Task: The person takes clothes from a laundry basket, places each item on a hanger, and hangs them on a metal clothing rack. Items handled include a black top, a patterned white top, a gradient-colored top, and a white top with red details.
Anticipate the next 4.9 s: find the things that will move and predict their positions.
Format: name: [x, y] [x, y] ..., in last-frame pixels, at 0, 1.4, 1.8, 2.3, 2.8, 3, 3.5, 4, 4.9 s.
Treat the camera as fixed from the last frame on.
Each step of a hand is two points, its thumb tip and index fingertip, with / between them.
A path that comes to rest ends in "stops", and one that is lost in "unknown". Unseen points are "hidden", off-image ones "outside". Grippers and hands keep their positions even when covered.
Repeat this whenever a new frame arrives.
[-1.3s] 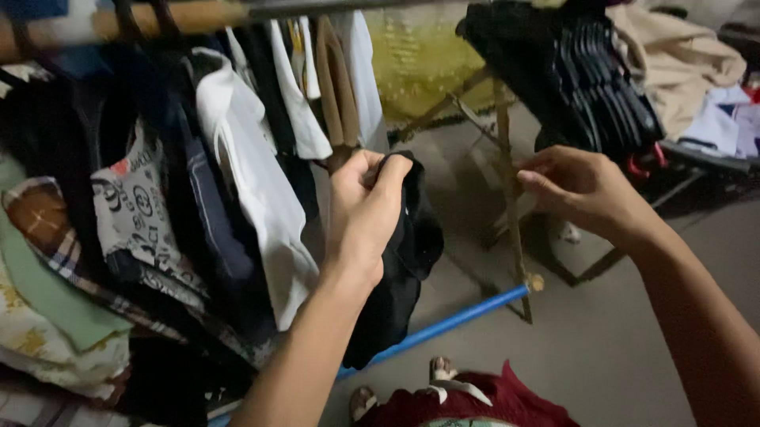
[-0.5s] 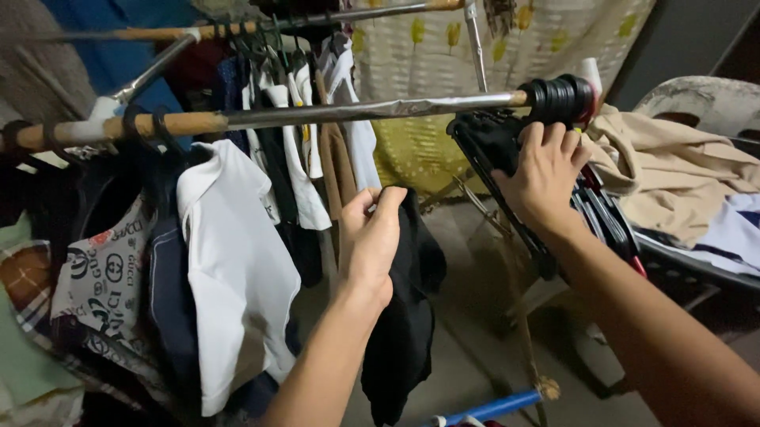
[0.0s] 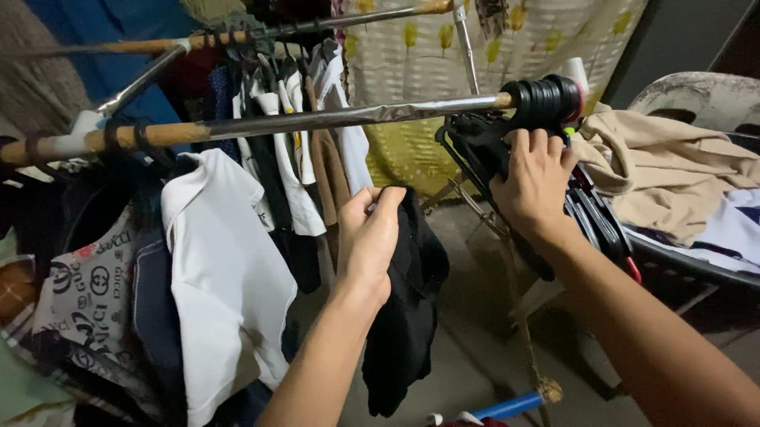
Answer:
black top: [406, 297] [378, 299] [396, 320] [425, 282] [416, 274] [409, 292] [424, 315] [474, 316] [434, 324]
black plastic hanger: [499, 172] [536, 216] [519, 199] [519, 192] [481, 195] [470, 208] [476, 238] [504, 250] [470, 210]
left hand: [404, 190]/[405, 203] [383, 192]/[381, 204] [404, 209]/[400, 219] [421, 163]/[424, 173] [369, 156]/[377, 163] [338, 176]/[344, 179] [317, 200]/[327, 204] [362, 228]/[363, 232] [363, 224]/[367, 219]
right hand: [505, 180]/[514, 145] [554, 216]/[573, 226] [552, 184]/[551, 172] [530, 218]/[523, 213] [500, 238]/[490, 234] [505, 233]/[494, 241] [519, 259]/[513, 263] [543, 275]/[541, 268] [642, 284]/[635, 238]

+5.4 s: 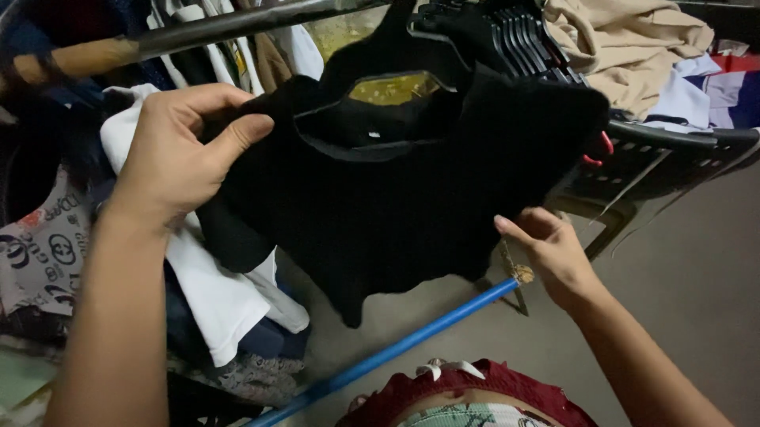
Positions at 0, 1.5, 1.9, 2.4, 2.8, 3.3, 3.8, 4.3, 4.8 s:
black top: [398, 202] [424, 220] [425, 233] [440, 215] [454, 228] [482, 229] [486, 217] [484, 226] [507, 222]
black plastic hanger: [392, 65] [430, 107] [444, 108] [449, 94] [486, 96] [532, 93] [534, 87] [496, 98] [461, 107]
left hand: [271, 123]/[268, 113] [318, 149]/[317, 135] [324, 146]/[321, 133] [326, 141]/[322, 129] [365, 130]/[360, 116] [373, 133]/[374, 120] [364, 111]/[362, 100] [348, 142]/[349, 130] [450, 138]/[461, 130]
right hand: [503, 225]/[503, 228] [668, 77]/[649, 85] [600, 138]/[590, 128] [632, 116]/[629, 110] [601, 162]/[597, 139] [644, 156]/[642, 137] [644, 150]/[639, 134] [605, 161]/[609, 152] [583, 175]/[570, 163]

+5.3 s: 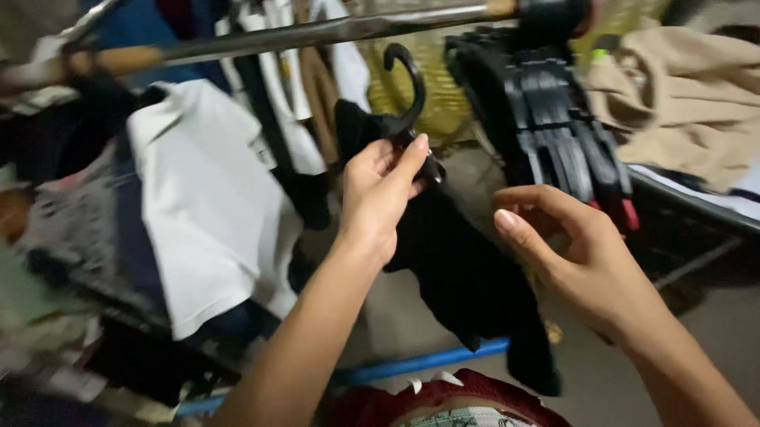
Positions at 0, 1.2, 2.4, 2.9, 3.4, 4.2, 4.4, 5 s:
black top: [457, 255] [249, 222] [239, 216] stops
black plastic hanger: [404, 130] [171, 108] [139, 69] [139, 69] [139, 69] [139, 69] [139, 69] hidden
left hand: [419, 146]/[423, 144] [187, 129]/[185, 112] [178, 234]/[173, 213] [123, 213]/[138, 201] [108, 206]/[125, 192] [196, 187]/[181, 156] [234, 185]/[197, 142] [323, 187]/[267, 153]
right hand: [504, 227]/[494, 211] [330, 196]/[331, 182] [300, 200]/[296, 188] [251, 195]/[246, 188] [240, 199]/[233, 189] [236, 180]/[230, 154] [265, 172]/[251, 143] [345, 177]/[322, 144]

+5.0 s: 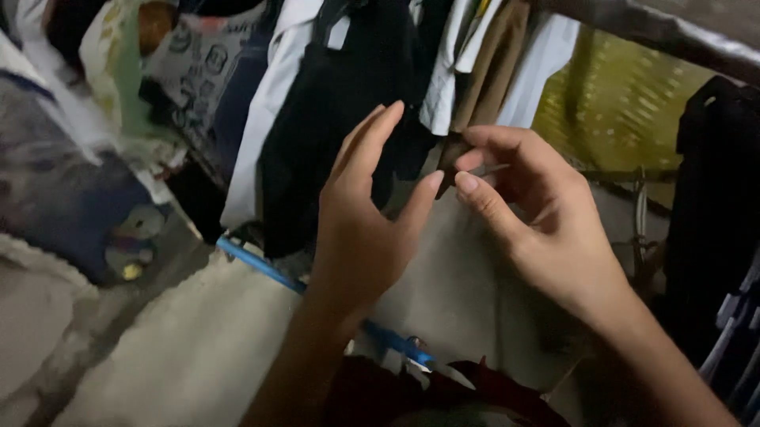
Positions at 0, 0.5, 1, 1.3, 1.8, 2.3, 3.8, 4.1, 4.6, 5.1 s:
left hand: [431, 182]/[399, 112] [398, 275]/[362, 189] outside/[284, 334] outside/[370, 359] outside/[676, 385] outside [735, 422]/[739, 387] outside/[758, 393] outside outside
right hand: [461, 187]/[462, 134] [426, 280]/[436, 216] [364, 425]/[389, 346] outside/[488, 379] outside outside outside outside outside outside

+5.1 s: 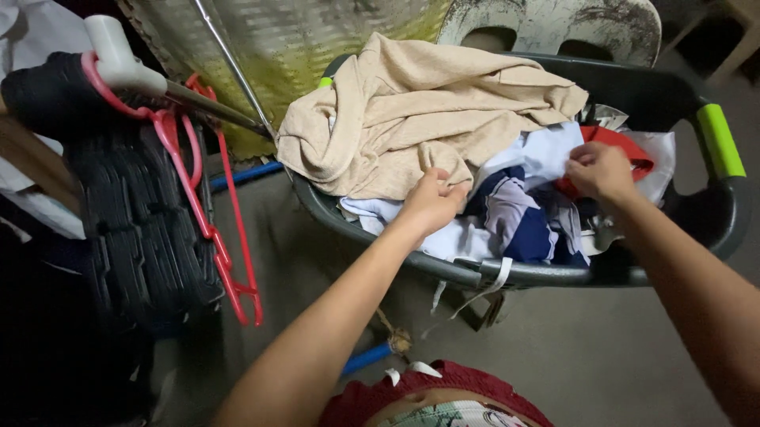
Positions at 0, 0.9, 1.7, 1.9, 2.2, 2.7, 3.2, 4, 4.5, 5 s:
white bow-patterned top: hidden hidden [368, 126] [369, 129] [402, 135] [378, 170] [380, 178] [385, 177] [336, 229] [186, 373]
red-yellow gradient top: [612, 154] [527, 166] [357, 201] [376, 214] [377, 244] [383, 268] [435, 217] [312, 366] stops
beige garment: [416, 116] [416, 116] [333, 60] [321, 100] stops
pale blue shirt: [511, 172] [488, 149] [285, 146] [265, 302] stops
left hand: [464, 187]/[447, 180] [494, 156]/[479, 163] [336, 147]/[336, 157] [334, 182]/[346, 196] [370, 212]/[365, 228] [385, 124]/[380, 144] [358, 135]/[371, 117] [275, 166]/[295, 136] [238, 297]/[251, 259] [44, 382]/[56, 359]
right hand: [571, 166]/[573, 161] [514, 177]/[503, 176] [412, 209]/[402, 187] [443, 162]/[444, 153] [385, 147]/[402, 144] [351, 225]/[378, 239] [425, 167]/[428, 154] [419, 170]/[435, 140] [338, 238]/[348, 198] [194, 362]/[197, 310]

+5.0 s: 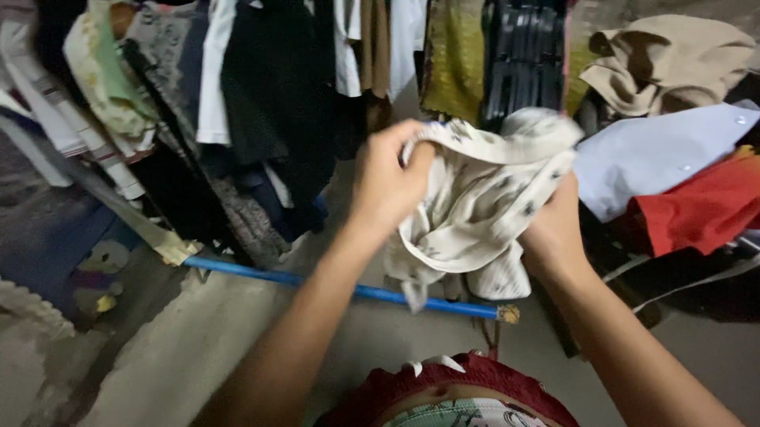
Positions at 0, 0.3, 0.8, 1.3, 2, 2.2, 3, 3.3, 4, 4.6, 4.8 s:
black plastic hanger: hidden hidden hidden hidden hidden hidden [510, 63] [507, 55] [463, 61] [404, 79] [397, 78]
white bow-patterned top: [481, 202] [387, 241] [333, 208] [338, 222] [330, 191] [333, 166] [383, 144] [358, 139] [322, 129] [318, 147] [325, 163]
left hand: [428, 146]/[443, 137] [383, 121]/[396, 116] [275, 126]/[288, 112] [229, 181]/[213, 175] [343, 66]/[335, 72] [348, 44]/[341, 54] [394, 21]/[383, 28] [378, 21]/[362, 28] [335, 3]/[323, 17] outside [240, 35]/[251, 29]
right hand: [492, 197]/[505, 166] [459, 194]/[452, 194] [418, 164]/[414, 162] [445, 147]/[439, 125] [469, 115]/[479, 115] [499, 66]/[513, 69] [517, 43]/[529, 54] [518, 33]/[532, 38] [469, 72]/[482, 56] [415, 121]/[426, 103] [425, 113]/[431, 95]

